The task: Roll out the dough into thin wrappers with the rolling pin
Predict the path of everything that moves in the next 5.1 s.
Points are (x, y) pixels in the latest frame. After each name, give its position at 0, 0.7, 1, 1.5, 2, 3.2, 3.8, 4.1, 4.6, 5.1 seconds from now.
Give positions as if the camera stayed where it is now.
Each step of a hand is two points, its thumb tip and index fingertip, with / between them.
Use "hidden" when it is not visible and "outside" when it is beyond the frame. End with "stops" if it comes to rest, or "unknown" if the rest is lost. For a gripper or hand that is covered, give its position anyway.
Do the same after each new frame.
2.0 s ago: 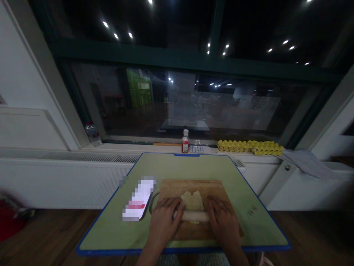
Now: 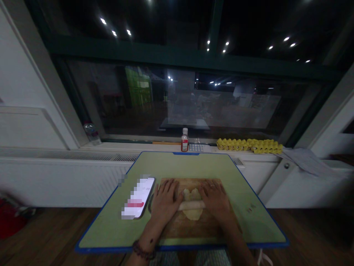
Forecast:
wooden rolling pin: (191, 205) (192, 213) (191, 205) (191, 207) (192, 211) (194, 215) (194, 221) (194, 223) (194, 219) (190, 214)
left hand: (180, 193)/(179, 183) (181, 205)/(181, 189) (181, 192)/(178, 179) (181, 196)/(179, 185) (181, 201)/(181, 189) (191, 212)/(197, 199) (189, 230)/(192, 215) (189, 231)/(192, 216) (190, 223)/(191, 215) (179, 204)/(177, 211)

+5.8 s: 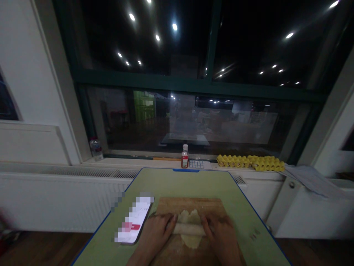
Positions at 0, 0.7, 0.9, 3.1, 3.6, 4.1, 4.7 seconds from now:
wooden rolling pin: (189, 230) (188, 225) (189, 225) (191, 241) (191, 236) (190, 230) (189, 226)
left hand: (174, 217)/(173, 223) (176, 210)/(176, 201) (176, 210)/(177, 202) (182, 235)/(186, 216) (182, 232)/(185, 217) (182, 217)/(182, 207) (183, 212)/(183, 203)
right hand: (213, 225)/(203, 219) (202, 212)/(198, 206) (201, 211)/(198, 206) (199, 232)/(197, 220) unknown

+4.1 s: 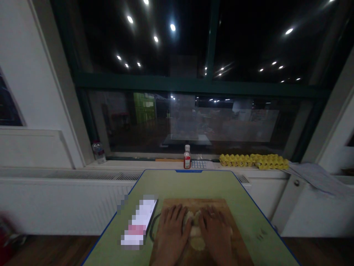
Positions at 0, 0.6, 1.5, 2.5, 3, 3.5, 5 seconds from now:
wooden rolling pin: (195, 231) (195, 227) (196, 239) (194, 239) (196, 233) (196, 232) hidden
left hand: (187, 219)/(187, 209) (188, 214)/(187, 204) (189, 231)/(189, 215) (190, 236)/(191, 221) (188, 223)/(189, 213) (188, 223)/(190, 211) unknown
right hand: (203, 217)/(201, 212) (201, 211)/(199, 207) (202, 230)/(200, 217) unknown

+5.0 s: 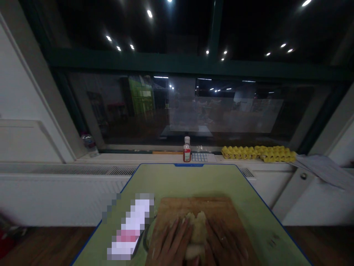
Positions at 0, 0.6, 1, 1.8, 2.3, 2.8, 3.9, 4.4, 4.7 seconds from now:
wooden rolling pin: hidden (200, 243) (201, 246) (200, 243) (199, 235) (197, 257) (193, 249) (196, 231) (196, 233)

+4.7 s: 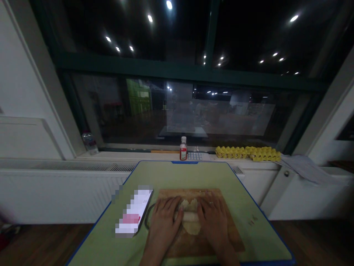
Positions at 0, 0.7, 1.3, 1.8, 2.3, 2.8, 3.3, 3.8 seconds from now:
wooden rolling pin: (190, 216) (189, 217) (197, 204) (199, 202) (196, 204) (193, 211) (192, 210) (192, 208)
left hand: (180, 209)/(182, 199) (180, 208)/(183, 199) (185, 218)/(182, 195) (190, 235)/(189, 201) (192, 225)/(185, 198) (185, 215)/(184, 198) (182, 209)/(183, 199) (181, 198)/(179, 189)
right hand: (200, 206)/(197, 199) (199, 213)/(197, 200) (206, 214)/(207, 206) (207, 213)/(209, 207) (205, 214)/(206, 207) (202, 218)/(200, 208) (206, 213)/(204, 202) (204, 202)/(205, 195)

